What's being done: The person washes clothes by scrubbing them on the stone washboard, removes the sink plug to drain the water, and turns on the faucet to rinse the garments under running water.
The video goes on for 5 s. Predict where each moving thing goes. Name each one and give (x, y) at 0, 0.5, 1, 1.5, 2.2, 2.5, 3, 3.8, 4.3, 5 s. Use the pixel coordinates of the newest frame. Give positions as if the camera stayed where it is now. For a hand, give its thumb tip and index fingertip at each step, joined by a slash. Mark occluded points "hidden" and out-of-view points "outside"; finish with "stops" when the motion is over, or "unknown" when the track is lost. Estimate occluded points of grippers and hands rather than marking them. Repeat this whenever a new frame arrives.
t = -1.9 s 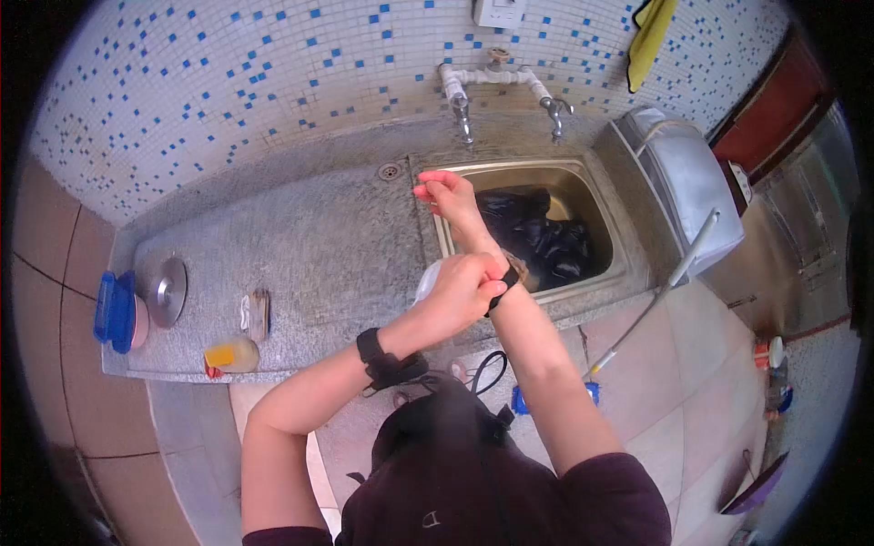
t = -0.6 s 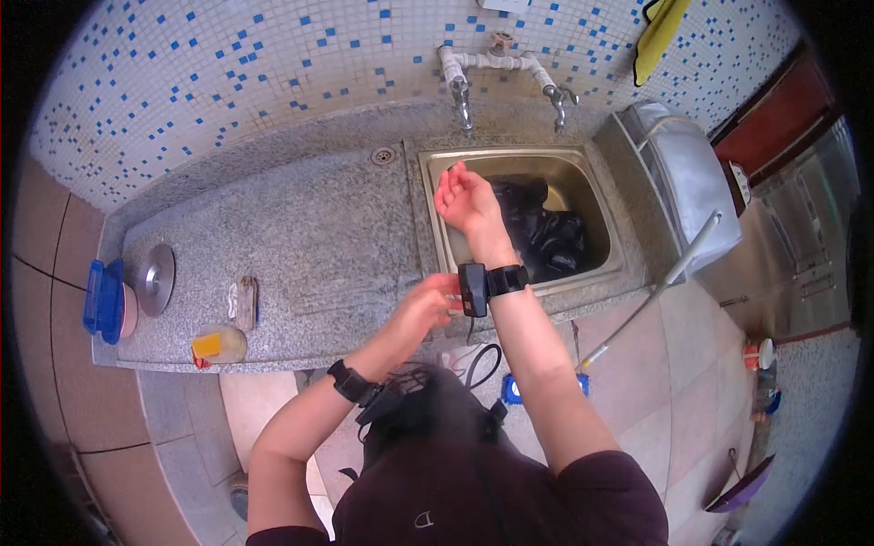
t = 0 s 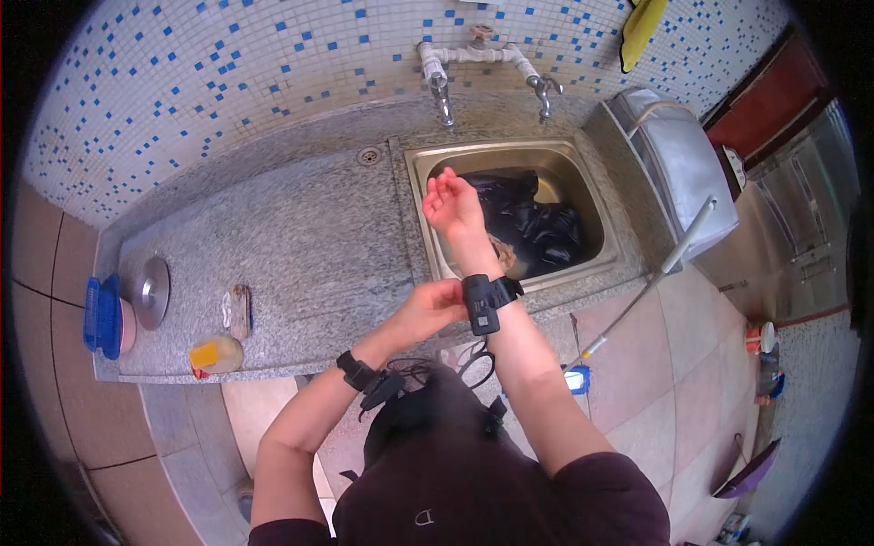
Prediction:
small beige and black clothing bundle: (501, 255) (501, 255) (501, 255) (501, 255) (501, 255) (501, 255) (482, 257) (431, 222) (294, 259) (300, 269)
left hand: (471, 308)/(479, 293) (473, 299)/(479, 287) (434, 263)/(438, 259) (428, 216)/(430, 216) (349, 180)/(359, 174) (298, 190)/(311, 179) (311, 202)/(321, 193) (411, 243)/(397, 212) (306, 280)/(287, 252) (302, 264)/(300, 256)
right hand: (447, 173)/(446, 166) (432, 184)/(428, 182) (455, 197)/(449, 194) (467, 182)/(466, 180) (467, 196)/(466, 188) (449, 202)/(446, 196) (481, 240)/(476, 236) (442, 210)/(426, 200) (322, 233)/(312, 226) (297, 253)/(305, 250)

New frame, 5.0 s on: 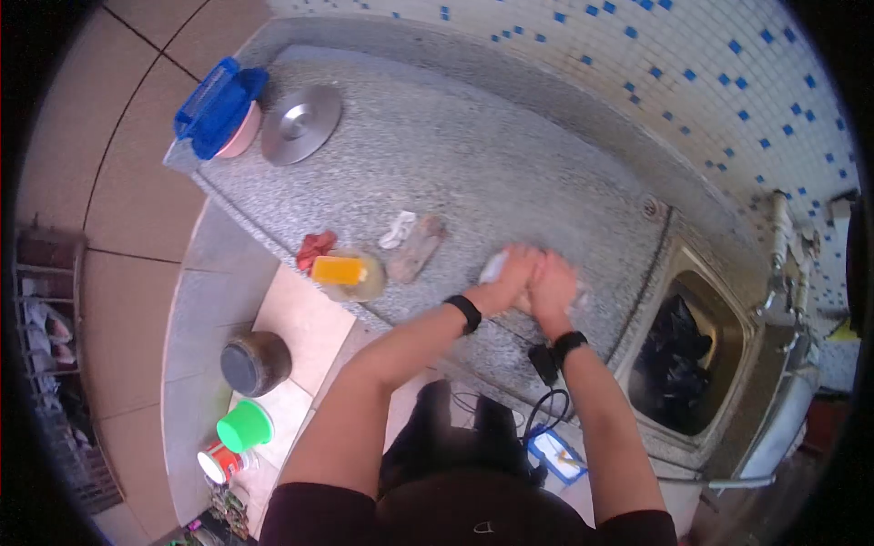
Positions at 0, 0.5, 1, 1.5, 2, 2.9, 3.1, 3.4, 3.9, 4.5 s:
small beige and black clothing bundle: (535, 284) (518, 311) (533, 280) (522, 315) (524, 301) (622, 352) (697, 365) (665, 380) (663, 354) (651, 377)
left hand: (534, 272)/(538, 262) (511, 315)/(513, 285) (525, 275)/(530, 257) (508, 326)/(509, 287) (513, 303)/(521, 290) (626, 347)/(635, 325) (689, 365)/(712, 350) (664, 368)/(674, 358) (641, 349)/(646, 338) (651, 341)/(657, 330)
right hand: (538, 255)/(545, 257) (527, 301)/(534, 284) (535, 253)/(537, 256) (526, 310)/(531, 300) (534, 276)/(534, 287) (648, 319)/(638, 321) (713, 357)/(706, 355) (672, 399)/(677, 390) (651, 352)/(660, 334) (667, 375)/(675, 364)

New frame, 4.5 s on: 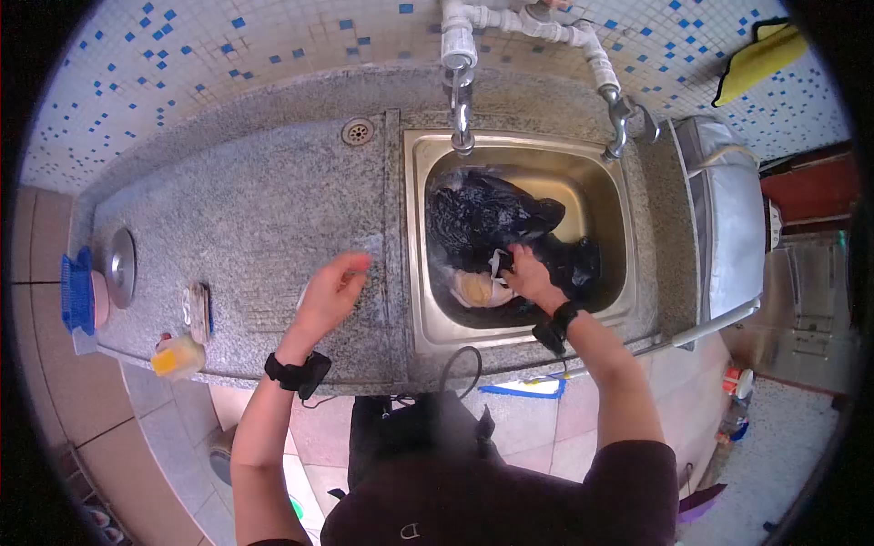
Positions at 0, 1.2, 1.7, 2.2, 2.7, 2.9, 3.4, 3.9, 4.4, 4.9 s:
small beige and black clothing bundle: (482, 284) (278, 264) (276, 278) (279, 268) (280, 303) (282, 290) (261, 277) (277, 302) (288, 287) (280, 282)
left hand: (362, 275)/(367, 258) (250, 285)/(245, 261) (275, 291)/(257, 276) (274, 267)/(263, 241) (277, 315)/(266, 293) (267, 294)/(264, 283) (242, 274)/(232, 256) (267, 315)/(260, 297) (270, 291)/(269, 280) (274, 285)/(269, 269)
right hand: (494, 273)/(503, 255) (274, 271)/(271, 240) (256, 300)/(254, 289) (250, 242)/(257, 237) (258, 308)/(262, 301) (258, 278)/(266, 279) (247, 264)/(254, 257) (257, 305)/(262, 300) (260, 272)/(269, 277) (276, 265)/(286, 267)

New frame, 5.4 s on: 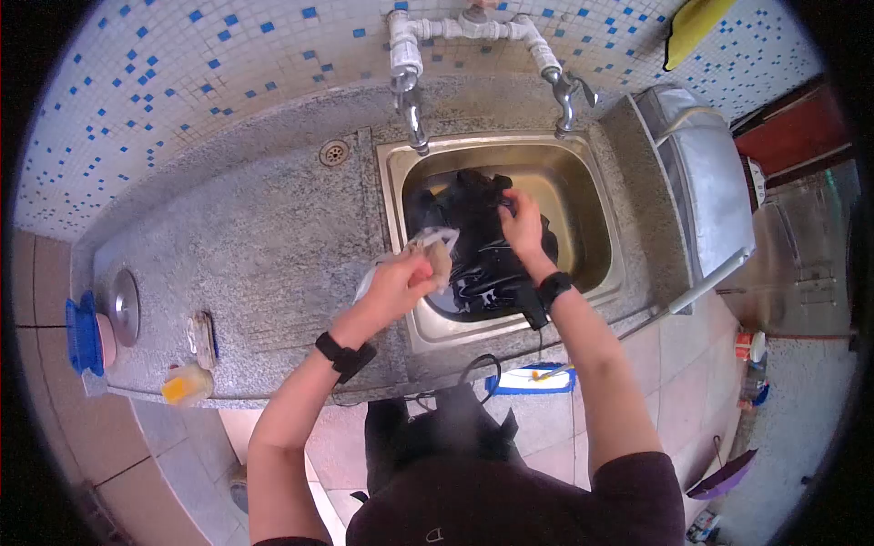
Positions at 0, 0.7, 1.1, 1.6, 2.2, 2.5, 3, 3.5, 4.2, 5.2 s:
small beige and black clothing bundle: (432, 257) (443, 261) (442, 264) (447, 256) (447, 256) (444, 268) (444, 273) (333, 257) (271, 293) (272, 304)
large dark navy garment: (485, 243) (501, 220) (501, 220) (499, 220) (482, 227) (495, 244) stops
left hand: (426, 277)/(424, 262) (336, 323)/(320, 283) (335, 325)/(319, 285) (335, 323)/(319, 284) (335, 320)/(317, 284) (337, 322)/(318, 284) (332, 320)/(316, 283) (336, 289)/(330, 236) (237, 296)/(223, 271) (243, 294)/(230, 281)
right hand: (501, 203)/(509, 193) (466, 256)/(460, 245) (449, 256)/(446, 248) (477, 239)/(479, 225) (483, 154)/(479, 152) (450, 271)/(445, 244) (466, 265)/(459, 264) (302, 256)/(263, 257) (251, 258)/(263, 240) (254, 274)/(260, 253)

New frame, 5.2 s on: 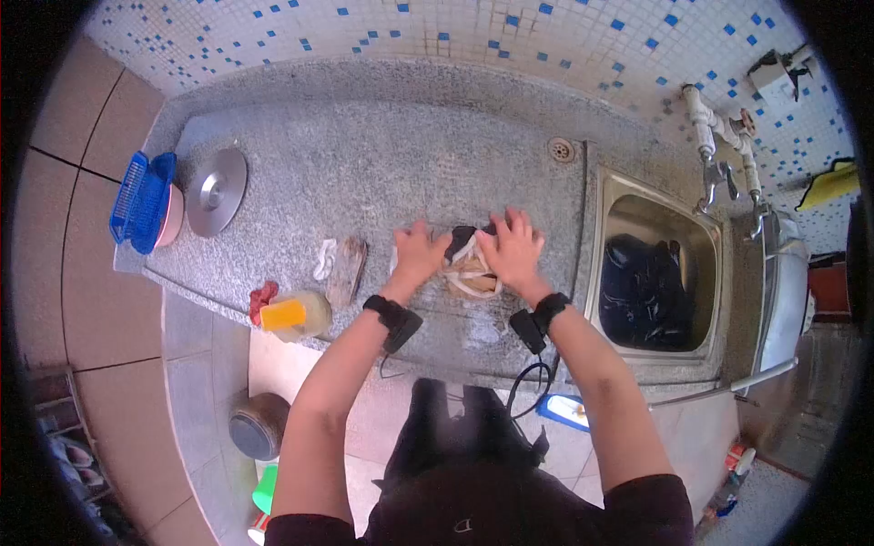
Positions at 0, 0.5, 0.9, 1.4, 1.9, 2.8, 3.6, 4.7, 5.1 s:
small beige and black clothing bundle: (467, 266) (453, 293) (450, 274) (459, 265) (471, 261) (469, 261) (652, 269) (618, 291) (625, 280)
left hand: (441, 242)/(426, 221) (443, 302)/(451, 288) (442, 256)/(452, 247) (446, 273)/(443, 237) (452, 269)/(457, 253) (469, 263)/(463, 249) (653, 280)/(651, 270) (570, 307)/(566, 295) (574, 310)/(570, 299)
right hand: (485, 231)/(498, 213) (456, 302)/(460, 287) (457, 259)/(462, 251) (457, 252)/(460, 237) (460, 244)/(464, 246) (480, 274)/(489, 235) (656, 320)/(657, 314) (613, 308)/(613, 309) (650, 280)/(638, 280)

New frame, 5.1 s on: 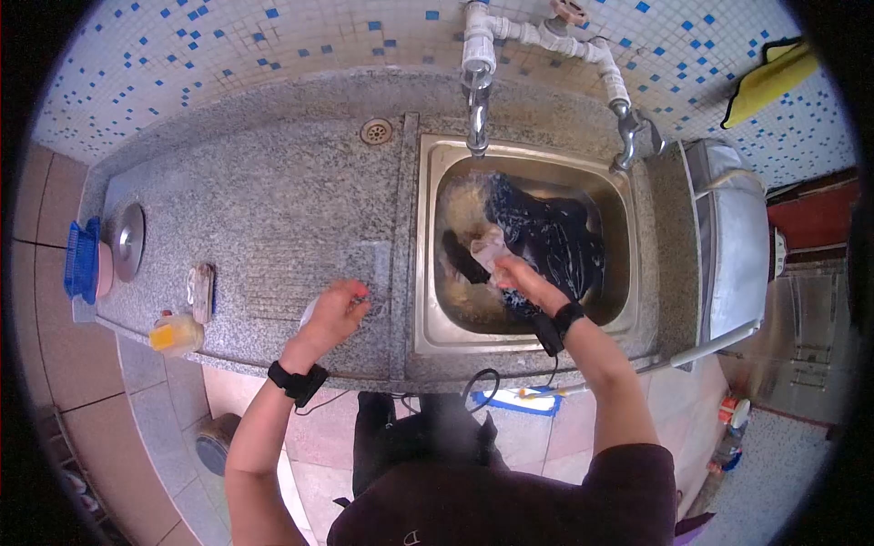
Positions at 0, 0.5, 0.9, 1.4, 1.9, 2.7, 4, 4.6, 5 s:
small beige and black clothing bundle: (481, 255) (467, 270) (463, 287) (252, 263) (260, 269) (265, 272) (265, 272) (216, 270) (160, 243)
left hand: (365, 303)/(362, 292) (356, 313)/(354, 299) (346, 314)/(344, 289) (251, 268)/(246, 244) (264, 286)/(243, 242) (272, 267)/(265, 244) (269, 288)/(265, 262) (218, 270)/(209, 255) (154, 240)/(153, 227)
right hand: (502, 252)/(495, 253) (490, 291)/(479, 267) (468, 276)/(462, 261) (261, 269)/(249, 257) (255, 256)/(263, 243) (255, 240)/(263, 246) (256, 254)/(256, 256) (205, 247)/(215, 223) (234, 257)/(241, 232)

